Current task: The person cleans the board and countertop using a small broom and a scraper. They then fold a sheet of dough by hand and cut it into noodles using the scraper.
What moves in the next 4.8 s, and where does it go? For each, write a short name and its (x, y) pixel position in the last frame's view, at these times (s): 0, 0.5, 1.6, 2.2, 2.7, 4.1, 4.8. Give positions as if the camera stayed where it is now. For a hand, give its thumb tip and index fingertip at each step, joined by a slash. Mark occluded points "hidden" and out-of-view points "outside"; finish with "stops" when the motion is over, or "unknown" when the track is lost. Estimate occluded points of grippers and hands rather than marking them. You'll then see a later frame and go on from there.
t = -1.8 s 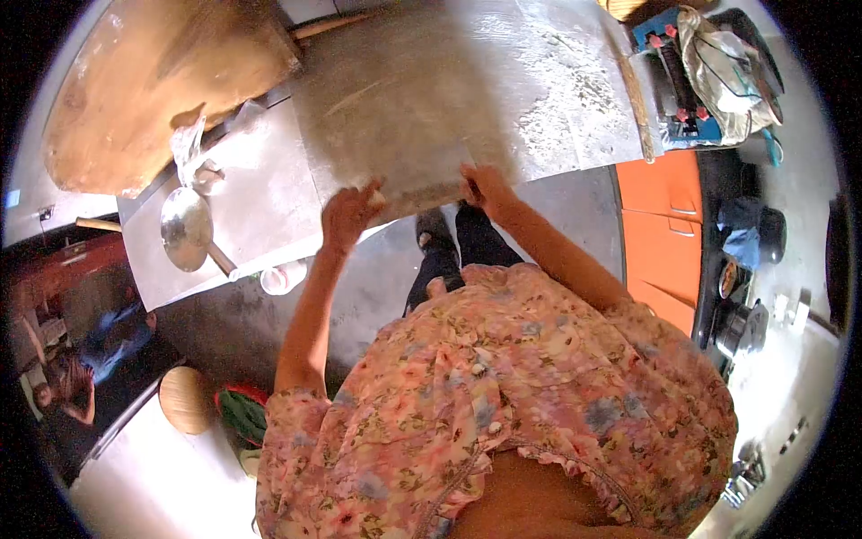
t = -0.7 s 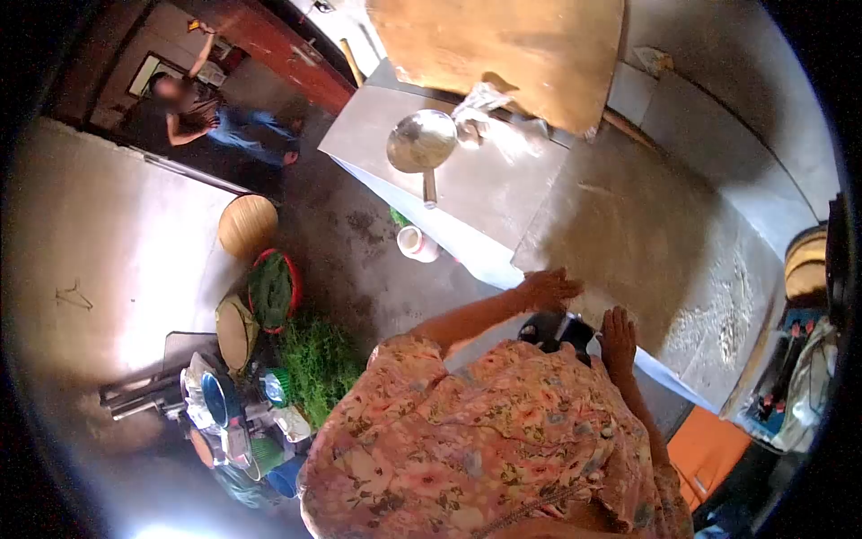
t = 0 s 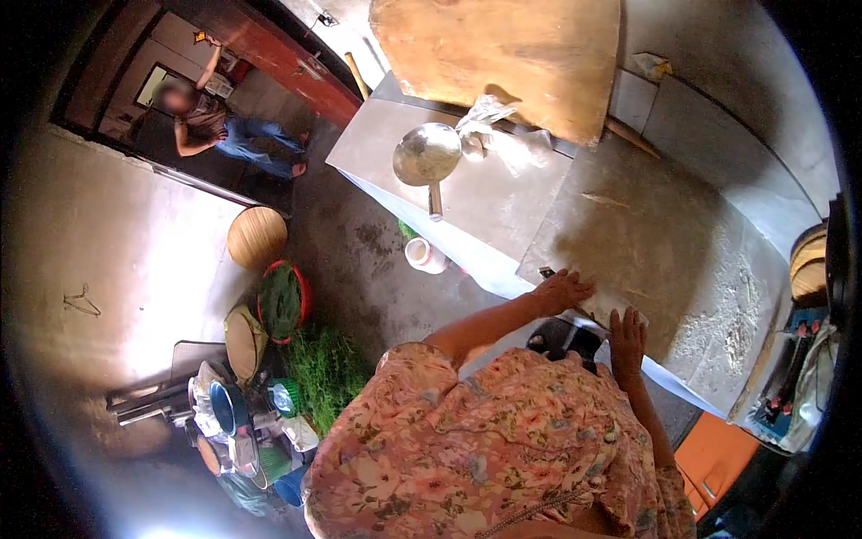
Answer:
metal cleaver used as a scraper: (602, 307) (600, 307) (627, 287) (637, 275) (658, 253) (660, 290) (654, 298)
left hand: (575, 303)/(592, 288) (575, 307)/(590, 287) (592, 276)/(612, 266) (607, 269)/(629, 256) (627, 249)/(637, 239) (634, 287)/(646, 279) (629, 283)/(645, 274)
right hand: (612, 335)/(618, 312) (608, 331)/(617, 309) (625, 310)/(639, 290) (633, 298)/(647, 280) (666, 275)/(669, 257) (664, 313)/(670, 296) (663, 318)/(670, 300)

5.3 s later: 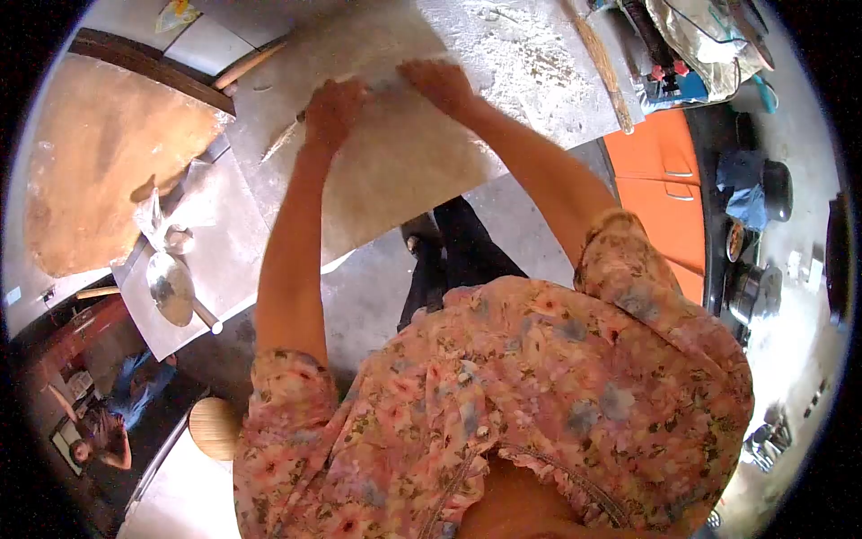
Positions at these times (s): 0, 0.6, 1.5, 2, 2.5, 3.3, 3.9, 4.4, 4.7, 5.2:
metal cleaver used as a scraper: (388, 81) (358, 114) (329, 121) (389, 106) (407, 60) (415, 75) (394, 27) (395, 49) (387, 12) (359, 42)
left hand: (360, 94)/(358, 81) (338, 140)/(332, 119) (307, 156)/(304, 135) (372, 131)/(364, 112) (391, 84)/(386, 62) (392, 97)/(388, 80) (375, 40)/(373, 23) (375, 61)/(373, 44) (372, 29)/(365, 15) (345, 56)/(342, 45)
right hand: (420, 78)/(406, 69) (378, 112)/(363, 97) (350, 123)/(333, 111) (415, 111)/(400, 95) (428, 67)/(416, 47) (431, 82)/(420, 68) (411, 24)/(406, 17) (409, 44)/(406, 35) (401, 11)/(394, 5) (379, 33)/(371, 27)

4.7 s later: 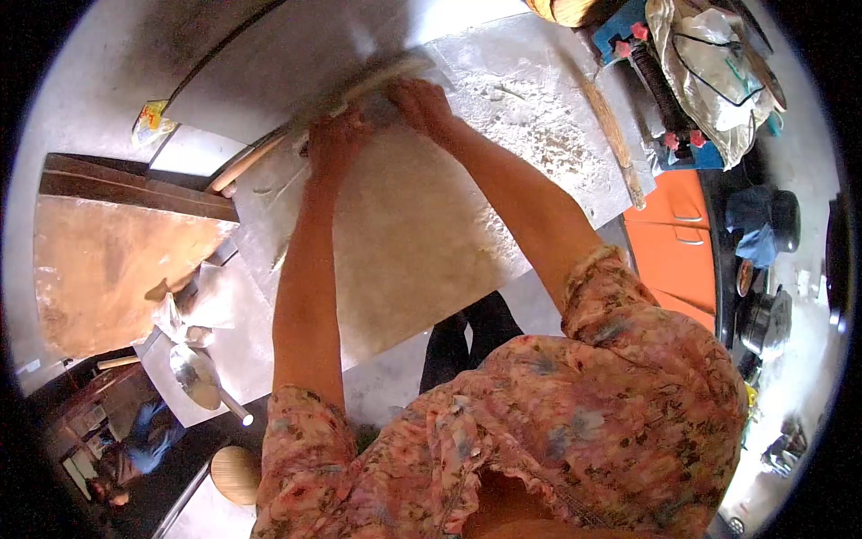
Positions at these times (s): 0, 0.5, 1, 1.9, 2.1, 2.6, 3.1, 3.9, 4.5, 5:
metal cleaver used as a scraper: (382, 104) (357, 144) (399, 267) (470, 293) (468, 277) (465, 157) (456, 143) (449, 108) (434, 93) (443, 178)
left hand: (368, 129)/(359, 109) (344, 165)/(339, 149) (370, 294)/(367, 270) (443, 323)/(448, 306) (440, 298)/(447, 282) (439, 178)/(438, 159) (435, 164)/(429, 148) (427, 130)/(423, 115) (415, 110)/(410, 97) (416, 204)/(419, 186)
right hand: (398, 99)/(390, 90) (376, 129)/(368, 121) (414, 270)/(401, 252) (481, 305)/(471, 290) (484, 285)/(475, 269) (482, 161)/(456, 139) (479, 147)/(454, 128) (468, 112)/(451, 99) (443, 87)/(432, 76) (454, 180)/(443, 168)

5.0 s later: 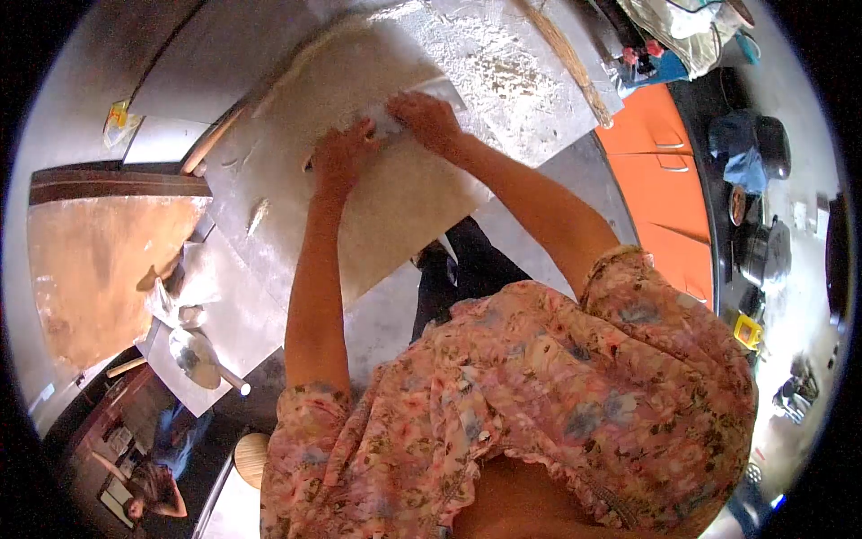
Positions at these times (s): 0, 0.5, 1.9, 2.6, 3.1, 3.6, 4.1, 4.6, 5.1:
metal cleaver used as a scraper: (393, 116) (413, 190) (437, 154) (439, 97) (533, 105) (563, 164) (554, 154) (539, 130) (504, 87)
left hand: (369, 144)/(371, 127) (383, 220)/(387, 201) (405, 186)/(408, 168) (414, 122)/(415, 107) (502, 157)/(497, 147) (547, 199)/(540, 181) (534, 190)/(530, 172) (517, 165)/(510, 145) (486, 114)/(480, 94)
right hand: (405, 117)/(394, 107) (420, 195)/(407, 183) (447, 169)/(436, 151) (451, 93)/(433, 81) (562, 102)/(571, 72) (586, 150)/(584, 145) (577, 142)/(578, 141) (559, 119)/(558, 113) (521, 74)/(523, 74)

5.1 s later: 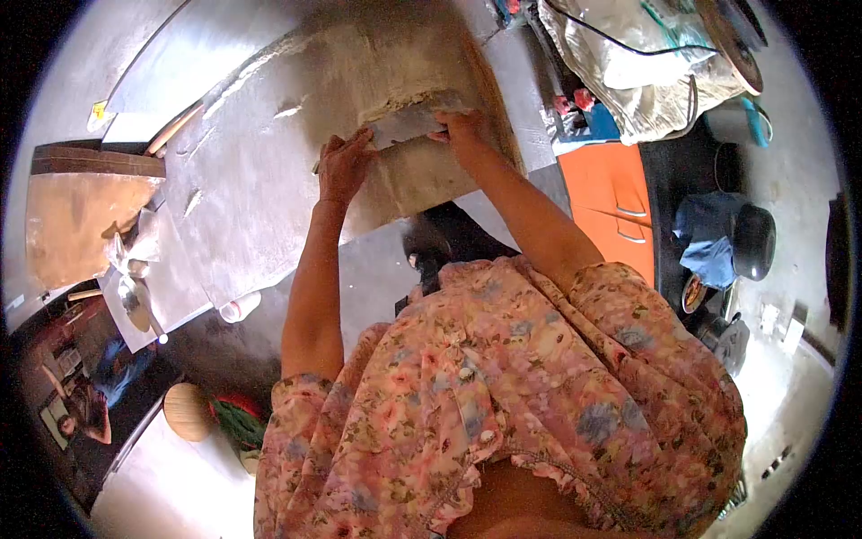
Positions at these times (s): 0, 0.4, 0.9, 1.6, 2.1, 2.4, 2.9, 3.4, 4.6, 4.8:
metal cleaver used as a scraper: (407, 125) (381, 74) (387, 72) (450, 207) (429, 169) (435, 172) (453, 217) (450, 205) (438, 167) (417, 120)
left hand: (373, 154)/(371, 133) (343, 101)/(345, 81) (352, 97)/(350, 86) (417, 243)/(413, 224) (386, 201)/(387, 182) (395, 206)/(394, 189) (421, 252)/(415, 228) (419, 245)/(414, 219) (399, 204)/(397, 178) (387, 147)/(380, 128)
right hand: (436, 112)/(443, 112) (420, 69)/(415, 69) (419, 59)/(415, 57) (480, 197)/(487, 191) (458, 162)/(458, 163) (466, 161)/(467, 162) (485, 206)/(486, 207) (485, 191)/(488, 193) (465, 152)/(475, 148) (443, 101)/(448, 96)

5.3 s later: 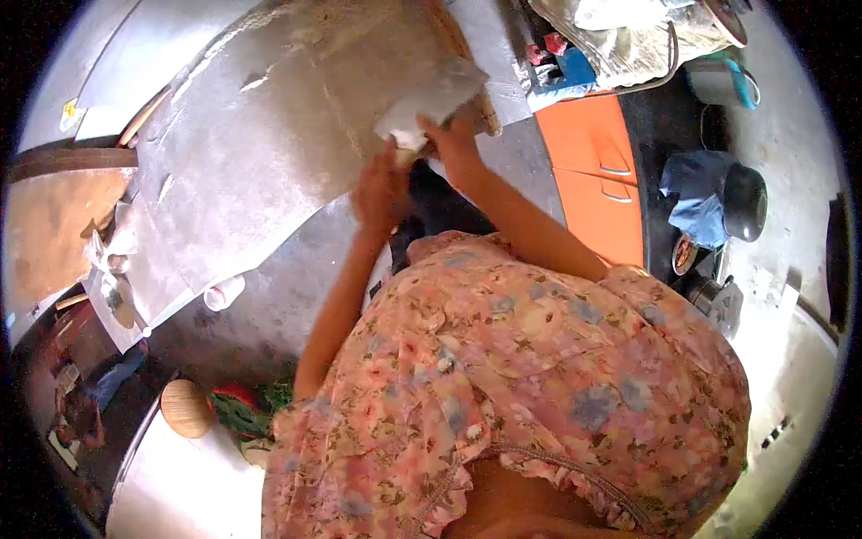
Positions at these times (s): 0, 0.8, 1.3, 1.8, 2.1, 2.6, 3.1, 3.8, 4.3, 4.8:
metal cleaver used as a scraper: (431, 102) (422, 113) (377, 124) (458, 97) (509, 95) (507, 83) (447, 81) (364, 95) (488, 49) (461, 38)
flour-dusted wooden rolling pin: (461, 49) (461, 49) (461, 49) (461, 49) (461, 49) (398, 67) (237, 174) (228, 187) (223, 189) (228, 181)
left hand: (405, 163)/(390, 139) (330, 312)/(329, 302) (321, 324)/(316, 314) (326, 258)/(323, 241) (411, 155)/(416, 145) (433, 108)/(416, 100) (262, 208)/(252, 201) (247, 206)/(244, 206) (239, 212)/(251, 212) (243, 210)/(252, 215)
right hand: (424, 115)/(430, 106) (429, 158)/(445, 143) (383, 163)/(398, 146) (462, 144)/(476, 133) (516, 134)/(527, 129) (503, 106)/(522, 102) (446, 118)/(464, 107) (366, 138)/(388, 117) (480, 66)/(490, 72) (455, 50)/(479, 49)

